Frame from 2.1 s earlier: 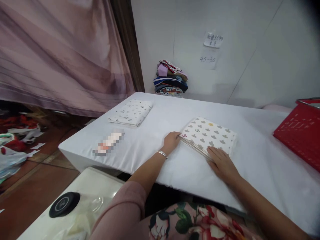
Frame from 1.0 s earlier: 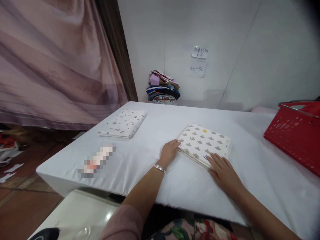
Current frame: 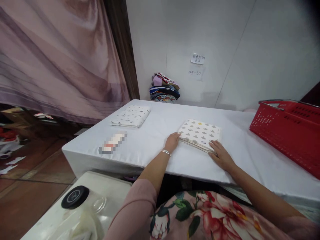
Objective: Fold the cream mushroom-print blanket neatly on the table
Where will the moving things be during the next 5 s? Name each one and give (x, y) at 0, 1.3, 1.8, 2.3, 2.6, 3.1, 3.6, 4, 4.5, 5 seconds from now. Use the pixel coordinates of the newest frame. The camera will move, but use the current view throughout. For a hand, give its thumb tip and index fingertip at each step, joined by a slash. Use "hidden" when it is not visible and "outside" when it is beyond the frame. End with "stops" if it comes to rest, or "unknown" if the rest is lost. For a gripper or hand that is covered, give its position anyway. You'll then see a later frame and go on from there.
left hand: (178, 138)/(181, 135) (176, 139)/(180, 135) (176, 141)/(179, 135) (176, 139)/(178, 134) (176, 139)/(178, 133) (177, 140)/(180, 132) (177, 140)/(180, 133) (179, 137)/(180, 130) (177, 145)/(178, 138) (189, 145)/(190, 140)
right hand: (210, 153)/(208, 144) (209, 153)/(207, 142) (209, 152)/(207, 141) (209, 151)/(207, 142) (210, 151)/(207, 143) (213, 152)/(208, 142) (212, 153)/(207, 143) (213, 155)/(208, 143) (216, 148)/(207, 138) (211, 144)/(207, 141)

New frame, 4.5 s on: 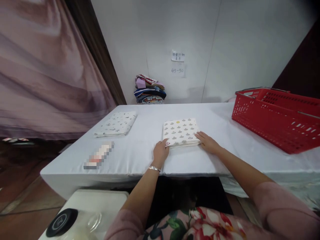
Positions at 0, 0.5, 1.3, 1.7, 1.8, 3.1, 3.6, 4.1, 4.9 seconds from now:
left hand: (166, 147)/(166, 140) (177, 145)/(178, 140) (176, 143)/(178, 142) (177, 144)/(178, 142) (177, 143)/(178, 142) (177, 145)/(179, 142) (172, 146)/(177, 141) (169, 147)/(175, 142) (169, 148)/(168, 139)
right hand: (203, 143)/(195, 135) (198, 140)/(194, 138) (203, 138)/(198, 137) (203, 141)/(199, 140) (203, 140)/(200, 139) (200, 142)/(198, 139) (205, 139)/(202, 138) (205, 142)/(202, 140) (196, 146)/(193, 137)

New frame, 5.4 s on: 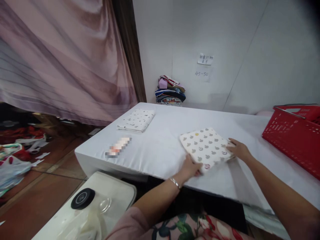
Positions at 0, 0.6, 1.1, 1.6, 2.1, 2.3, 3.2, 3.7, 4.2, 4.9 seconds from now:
folded cream mushroom-print blanket: (206, 148) (211, 152) (215, 148) (213, 147) (212, 146) (212, 146) (213, 147) (190, 141) (191, 141) (189, 138)
left hand: (200, 163)/(192, 155) (189, 141)/(186, 140) (201, 154)/(195, 154) (199, 152)/(195, 155) (198, 144)/(194, 142) (203, 144)/(199, 137) (199, 143)/(193, 137) (174, 126)/(171, 121) (177, 136)/(170, 130) (192, 153)/(192, 149)
right hand: (226, 147)/(226, 140) (226, 145)/(233, 142) (222, 133)/(226, 126) (201, 140)/(202, 136) (196, 138)/(196, 133) (197, 139)/(196, 133) (228, 144)/(232, 141) (205, 159)/(209, 151) (210, 143)/(213, 139) (214, 157)/(213, 154)

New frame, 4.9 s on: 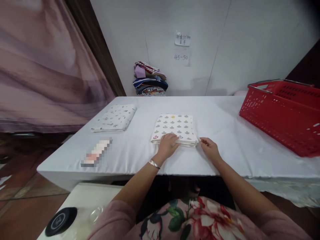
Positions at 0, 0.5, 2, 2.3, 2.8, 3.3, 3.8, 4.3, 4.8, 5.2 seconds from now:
left hand: (179, 143)/(179, 139) (193, 140)/(193, 141) (177, 142)/(178, 140) (174, 141)/(176, 138) (156, 140)/(159, 138) (153, 142)/(157, 138) (161, 143)/(161, 137) (170, 141)/(170, 141) (172, 138)/(173, 139) (169, 139)/(172, 138)
right hand: (200, 143)/(200, 139) (198, 142)/(199, 137) (198, 139)/(197, 133) (197, 140)/(195, 133) (190, 144)/(186, 142) (188, 144)/(185, 142) (186, 141)/(183, 140) (185, 143)/(183, 140) (186, 140)/(183, 139) (184, 145)/(183, 141)

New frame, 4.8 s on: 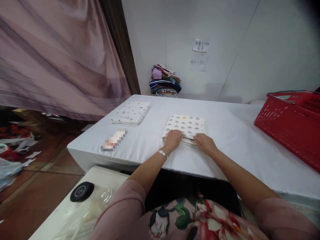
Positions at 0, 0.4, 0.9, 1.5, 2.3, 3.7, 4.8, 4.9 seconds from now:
left hand: (182, 137)/(182, 138) (179, 137)/(182, 137) (183, 142)/(185, 139) (181, 140)/(183, 141) (185, 141)/(186, 142) (186, 140)/(187, 139) (188, 141)/(188, 142) (189, 140)/(188, 142)

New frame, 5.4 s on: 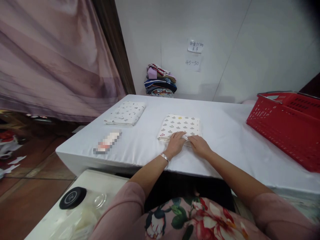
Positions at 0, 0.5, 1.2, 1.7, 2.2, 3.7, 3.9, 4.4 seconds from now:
left hand: (184, 141)/(184, 143) (184, 141)/(185, 142) (169, 138)/(171, 138) (168, 139)/(169, 140) (168, 138)/(169, 139) (175, 142)/(176, 143) stops
right hand: (191, 143)/(187, 139) (191, 141)/(187, 138) (191, 140)/(187, 135) (191, 140)/(187, 136) (191, 141)/(187, 136) (185, 143)/(180, 137) (186, 144)/(181, 138) (178, 131)/(176, 125)

